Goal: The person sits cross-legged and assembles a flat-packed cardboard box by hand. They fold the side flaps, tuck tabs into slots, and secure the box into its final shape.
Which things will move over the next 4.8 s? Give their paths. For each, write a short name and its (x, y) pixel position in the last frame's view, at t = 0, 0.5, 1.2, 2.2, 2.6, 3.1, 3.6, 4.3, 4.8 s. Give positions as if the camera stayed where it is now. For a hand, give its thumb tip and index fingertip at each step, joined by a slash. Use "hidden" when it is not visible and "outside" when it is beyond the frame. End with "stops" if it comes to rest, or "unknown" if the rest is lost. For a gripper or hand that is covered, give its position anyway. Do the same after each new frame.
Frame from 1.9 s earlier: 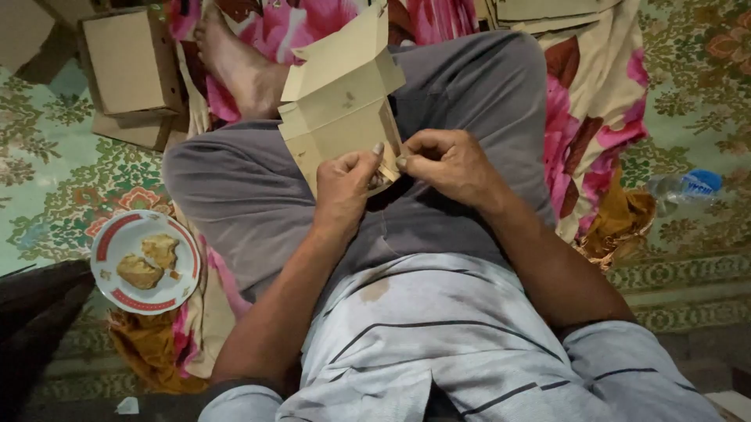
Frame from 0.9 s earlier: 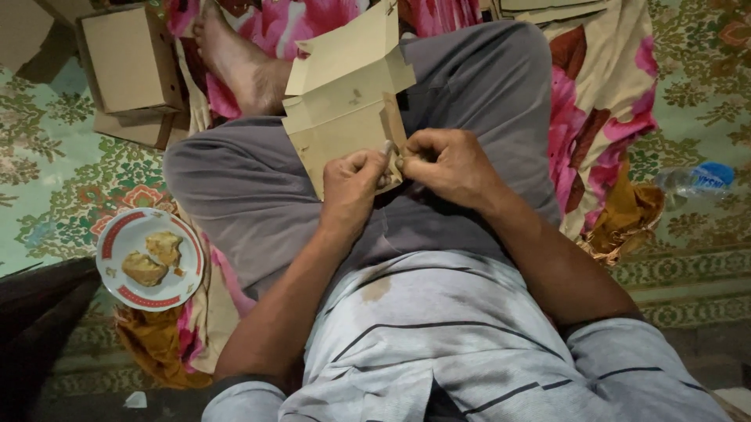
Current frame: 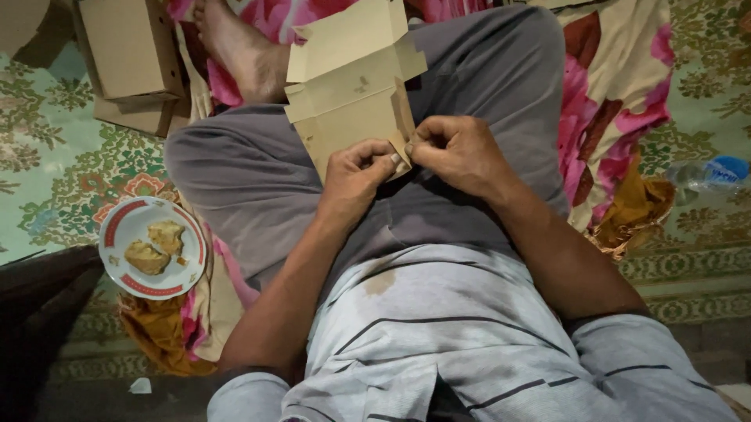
left hand: (395, 157)/(398, 156) (393, 153)/(400, 156) (393, 145)/(398, 159) (361, 170)/(364, 174) (353, 185)/(356, 189) (353, 181)/(357, 178) (349, 173)/(354, 170) (359, 179)/(360, 181) (361, 185)/(362, 189)
right hand: (412, 146)/(414, 149) (412, 143)/(418, 147) (409, 143)/(413, 147) (384, 159)/(395, 162) (379, 166)/(389, 171) (378, 169)/(386, 169) (377, 168)/(382, 171) (375, 172)/(386, 175) (368, 174)/(382, 170)

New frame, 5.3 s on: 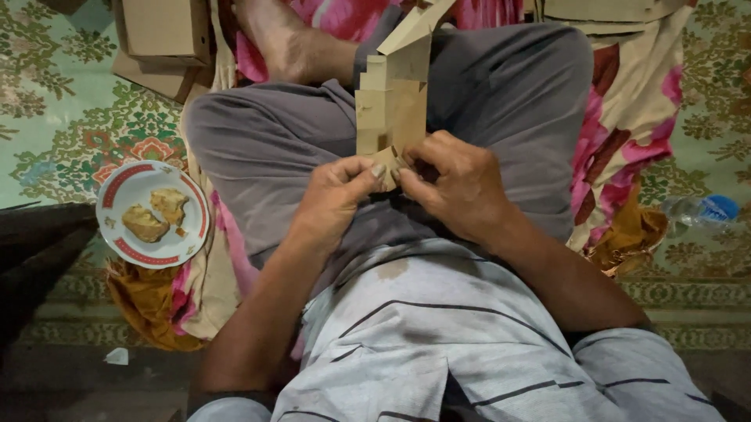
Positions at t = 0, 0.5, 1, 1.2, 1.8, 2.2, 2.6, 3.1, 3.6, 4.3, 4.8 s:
brown cardboard box with foldable flaps: (394, 87) (402, 87) (400, 87) (403, 88) (403, 87) (404, 81) (410, 81) stops
left hand: (387, 166)/(388, 172) (394, 185)/(393, 180) (389, 181)/(387, 178) (394, 182)/(391, 176) (394, 173)/(393, 166) (396, 170)/(394, 162) (389, 166)/(387, 161) (378, 154)/(381, 148) (395, 156)/(398, 143) (408, 164)/(404, 145) (400, 161)/(401, 144)
right hand: (398, 166)/(409, 164) (407, 164)/(417, 157) (409, 165)/(411, 165) (411, 161)/(418, 163) (410, 158)/(421, 160) (409, 158)/(418, 161) (413, 157)/(410, 159) (416, 153)/(410, 152) (413, 155)/(408, 156) (427, 152)/(421, 148) (426, 160)/(419, 158)

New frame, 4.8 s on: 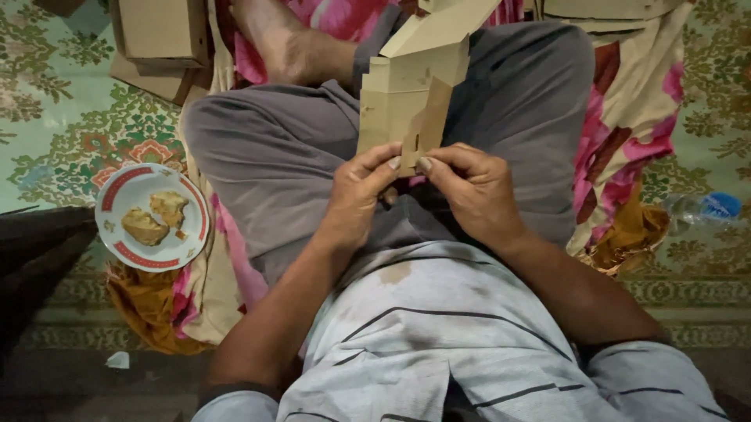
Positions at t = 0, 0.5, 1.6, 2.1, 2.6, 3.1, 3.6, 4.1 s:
brown cardboard box with foldable flaps: (413, 84) (410, 85) (417, 88) (427, 70) (428, 63) (425, 77) (446, 61) (450, 54)
left hand: (399, 163)/(400, 145) (394, 165)/(396, 150) (399, 174)/(403, 173) (421, 126)/(424, 125) (440, 133)/(442, 129) (434, 139)/(439, 142) (458, 130)/(458, 130) (478, 131)/(481, 133)
right hand: (426, 162)/(418, 160) (419, 165)/(413, 163) (420, 170)/(420, 170) (423, 161)/(474, 109) (424, 156)/(468, 94) (435, 147)/(466, 93) (465, 146)/(498, 91) (499, 128)/(517, 116)

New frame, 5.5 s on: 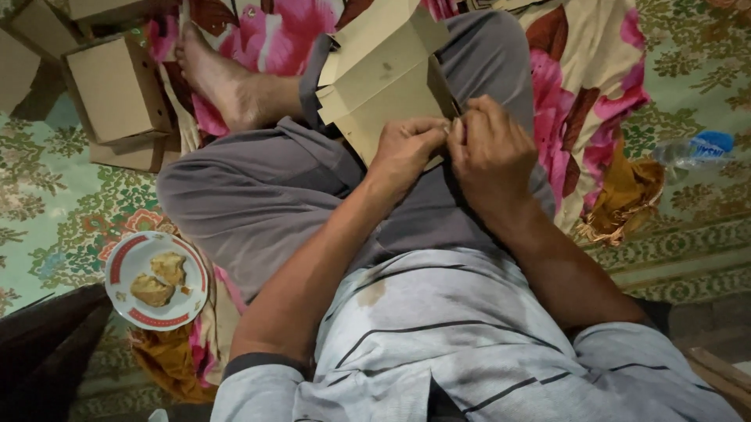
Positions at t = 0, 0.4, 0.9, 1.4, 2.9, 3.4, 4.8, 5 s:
brown cardboard box with foldable flaps: (385, 80) (384, 82) (384, 89) (373, 98) (341, 102) (352, 101) (330, 112) (330, 110)
left hand: (446, 133)/(452, 127) (443, 133)/(447, 126) (356, 145)/(343, 139) (360, 167)/(361, 170) (280, 174)/(282, 174) (284, 142)/(262, 121) (279, 145)/(269, 114) (280, 145)/(276, 116)
right hand: (462, 119)/(467, 126) (464, 123)/(467, 103) (469, 127)/(471, 134) (427, 149)/(444, 155) (404, 82)/(415, 94) (408, 96)/(404, 73) (391, 102)/(384, 102) (380, 100)/(378, 103)

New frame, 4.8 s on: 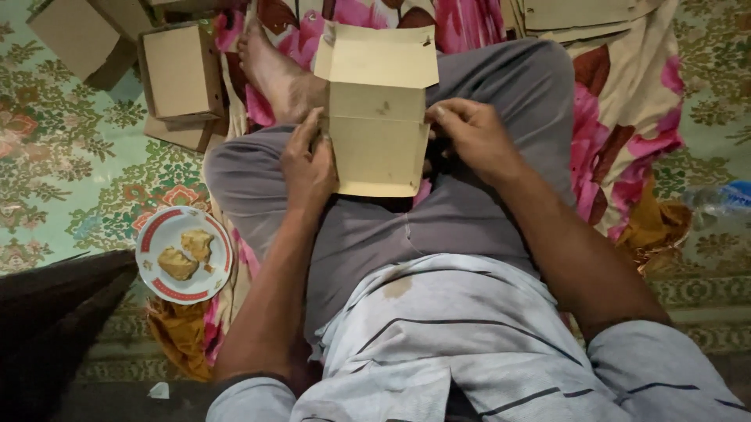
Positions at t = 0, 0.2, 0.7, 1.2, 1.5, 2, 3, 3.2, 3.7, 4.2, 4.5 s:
brown cardboard box with foldable flaps: (377, 113) (376, 111) (378, 113) (378, 110) (379, 102) (385, 109) (397, 113) (397, 110) stops
left hand: (324, 137)/(320, 107) (326, 138)/(327, 109) (326, 138)/(329, 110) (324, 139)/(332, 118) (325, 140)/(330, 116) (334, 138)/(328, 115) (331, 138)/(333, 116) (328, 138)/(330, 117) (329, 136)/(329, 117) (335, 112)/(337, 116) (335, 123)/(331, 112)
right hand: (436, 111)/(428, 111) (424, 108)/(421, 111) (426, 89)/(427, 100) (427, 71)/(436, 98) (426, 91)/(430, 105) (434, 113)/(434, 115) (435, 92)/(444, 102) (435, 90)/(450, 117) (433, 89)/(444, 113) (433, 87)/(445, 115) (433, 87)/(438, 109)

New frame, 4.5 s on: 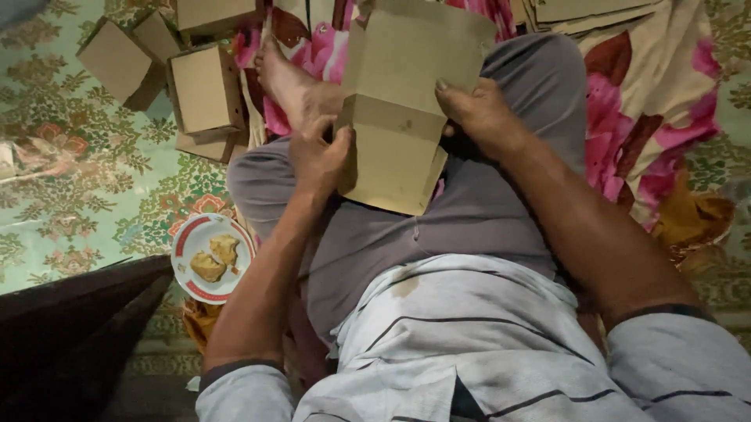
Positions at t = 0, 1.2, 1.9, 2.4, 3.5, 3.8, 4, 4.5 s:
brown cardboard box with foldable flaps: (402, 108) (402, 109) (410, 107) (407, 106) (400, 115) (399, 123) (399, 132) (401, 135)
left hand: (344, 128)/(340, 117) (342, 128)/(344, 125) (346, 133)/(341, 115) (340, 149)/(341, 109) (336, 146)/(338, 121) (339, 153)/(342, 123) (347, 142)/(345, 122) (344, 134)/(344, 121)
right hand: (436, 86)/(443, 108) (437, 86)/(440, 108) (453, 74)/(442, 73) (449, 79)/(439, 70) (445, 98)/(435, 90) (443, 105)/(441, 106) (446, 115)/(441, 110) (444, 113)/(435, 97)

